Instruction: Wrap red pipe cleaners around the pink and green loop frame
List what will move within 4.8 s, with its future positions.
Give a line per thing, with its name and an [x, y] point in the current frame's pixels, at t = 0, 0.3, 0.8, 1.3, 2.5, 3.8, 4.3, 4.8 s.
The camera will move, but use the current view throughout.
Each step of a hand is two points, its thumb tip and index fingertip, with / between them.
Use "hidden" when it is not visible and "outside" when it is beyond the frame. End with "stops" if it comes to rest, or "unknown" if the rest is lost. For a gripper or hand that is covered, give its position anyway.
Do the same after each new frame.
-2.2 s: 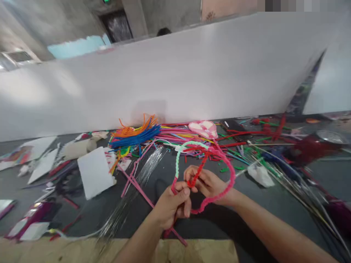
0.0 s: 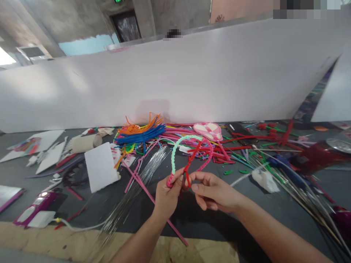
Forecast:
pink and green pipe cleaner loop frame: [191, 161] [191, 161] [190, 160] [193, 164] [206, 173] [181, 160] [185, 160] [191, 163]
red pipe cleaner: [186, 172] [188, 172] [188, 171] [187, 173] [199, 177] [183, 168] [185, 168] [188, 170]
left hand: [183, 176]/[185, 170] [184, 175]/[184, 169] [185, 179]/[185, 168] [183, 174]/[189, 183] [193, 183]/[198, 190] [178, 171]/[180, 167] [182, 175]/[184, 168] [186, 177]/[186, 175]
right hand: [191, 185]/[189, 187] [190, 186]/[194, 194] [191, 175]/[192, 180] [204, 177]/[207, 184] [198, 163]/[200, 169] [197, 164]/[200, 168] [192, 182]/[183, 169] [192, 182]/[185, 178]

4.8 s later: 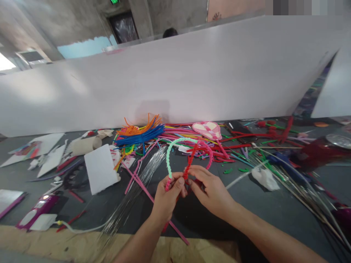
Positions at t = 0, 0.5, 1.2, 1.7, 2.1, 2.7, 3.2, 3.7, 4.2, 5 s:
pink and green pipe cleaner loop frame: [189, 163] [184, 162] [186, 165] [189, 167] [183, 163] [180, 162] [180, 160] [180, 161] [174, 159] [186, 162]
red pipe cleaner: [187, 170] [183, 176] [183, 172] [186, 171] [183, 169] [180, 168] [177, 167] [177, 174] [175, 172] [182, 173]
left hand: [184, 177]/[185, 175] [180, 174]/[175, 177] [181, 176]/[183, 172] [184, 178]/[187, 173] [180, 176]/[180, 169] [176, 171]/[176, 168] [174, 173]/[174, 169] [172, 173]/[173, 169] [172, 172]/[172, 165] [179, 177]/[179, 170]
right hand: [191, 182]/[183, 178] [199, 182]/[192, 180] [186, 182]/[181, 182] [194, 170]/[189, 172] [195, 172]/[190, 173] [194, 169]/[192, 166] [180, 183]/[174, 171] [178, 189]/[178, 192] [185, 184]/[182, 184] [190, 178]/[184, 180]

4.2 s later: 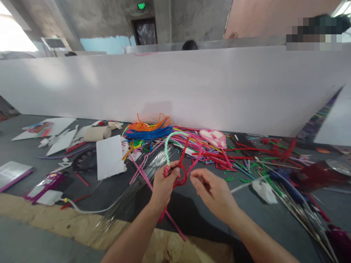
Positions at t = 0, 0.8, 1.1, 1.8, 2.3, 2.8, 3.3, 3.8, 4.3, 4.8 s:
pink and green pipe cleaner loop frame: [183, 157] [193, 162] [191, 161] [192, 161] [206, 161] [197, 171] [199, 169] [204, 162] [199, 164] [191, 161]
red pipe cleaner: [183, 169] [188, 171] [187, 173] [185, 171] [193, 172] [196, 177] [196, 174] [200, 169] [194, 170] [190, 173]
left hand: [180, 168]/[179, 163] [185, 174]/[185, 169] [185, 174]/[186, 169] [185, 171]/[187, 168] [191, 182]/[184, 163] [191, 189]/[188, 178] [186, 179]/[192, 176] [197, 185]/[196, 172] [192, 178]/[193, 175] [186, 173]/[187, 170]
right hand: [193, 180]/[189, 180] [196, 177]/[190, 177] [190, 180]/[184, 178] [195, 176]/[190, 176] [197, 171]/[197, 177] [195, 181]/[197, 187] [197, 177]/[199, 184] [199, 169]/[200, 178] [195, 176]/[190, 177] [193, 181]/[195, 191]

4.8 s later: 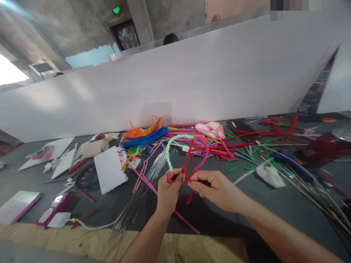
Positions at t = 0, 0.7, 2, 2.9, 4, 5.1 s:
pink and green pipe cleaner loop frame: [188, 160] [196, 163] [192, 176] [202, 160] [193, 162] [182, 160]
red pipe cleaner: [186, 174] [190, 174] [194, 180] [196, 171] [189, 172] [184, 176]
left hand: [184, 174]/[185, 170] [188, 177]/[192, 180] [191, 188]/[187, 181] [180, 178]/[184, 175] [187, 178]/[189, 175] [181, 172]/[181, 171]
right hand: [190, 182]/[194, 191] [194, 174]/[190, 175] [195, 185]/[201, 194] [198, 167]/[201, 174] [196, 186]/[185, 178] [207, 164]/[203, 164]

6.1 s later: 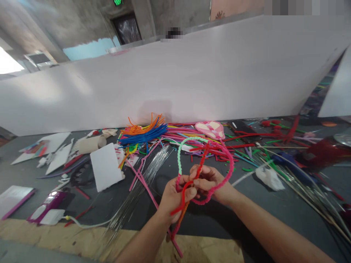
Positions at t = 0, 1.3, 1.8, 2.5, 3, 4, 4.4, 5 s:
pink and green pipe cleaner loop frame: [204, 169] [204, 168] [203, 169] [203, 170] [204, 168] [210, 168] [213, 165] [217, 165]
red pipe cleaner: [188, 185] [195, 176] [194, 177] [194, 181] [193, 182] [196, 178] stops
left hand: [198, 189]/[195, 186] [195, 186]/[188, 176] [192, 181]/[191, 181] [193, 183]/[189, 187] [197, 184]/[192, 183] [190, 177]/[188, 182] [189, 179]/[185, 181] [192, 183]/[194, 175]
right hand: [194, 182]/[193, 179] [194, 182]/[195, 185] [197, 179]/[199, 188] [198, 186]/[194, 182] [193, 181]/[195, 184] [200, 179]/[200, 181] [203, 175]/[201, 175] [207, 175]/[205, 174]

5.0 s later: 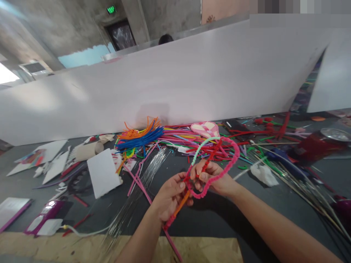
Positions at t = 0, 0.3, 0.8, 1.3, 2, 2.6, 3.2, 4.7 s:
pink and green pipe cleaner loop frame: [211, 165] [211, 166] [207, 165] [191, 178] [180, 180] [172, 174] [172, 174] [174, 175]
red pipe cleaner: [192, 178] [192, 178] [193, 180] [192, 187] [184, 186] [181, 180] [183, 181] [180, 190]
left hand: [187, 184]/[190, 176] [192, 189]/[189, 180] [189, 186]/[188, 181] [184, 184]/[186, 182] [185, 184]/[188, 190] [179, 173]/[180, 178] [183, 176]/[182, 179] [183, 183]/[180, 184]
right hand: [201, 175]/[200, 175] [200, 177]/[198, 175] [196, 178]/[192, 174] [193, 195]/[192, 193] [188, 195]/[190, 195] [193, 169]/[193, 171] [191, 181]/[188, 184] [186, 191]/[187, 193]

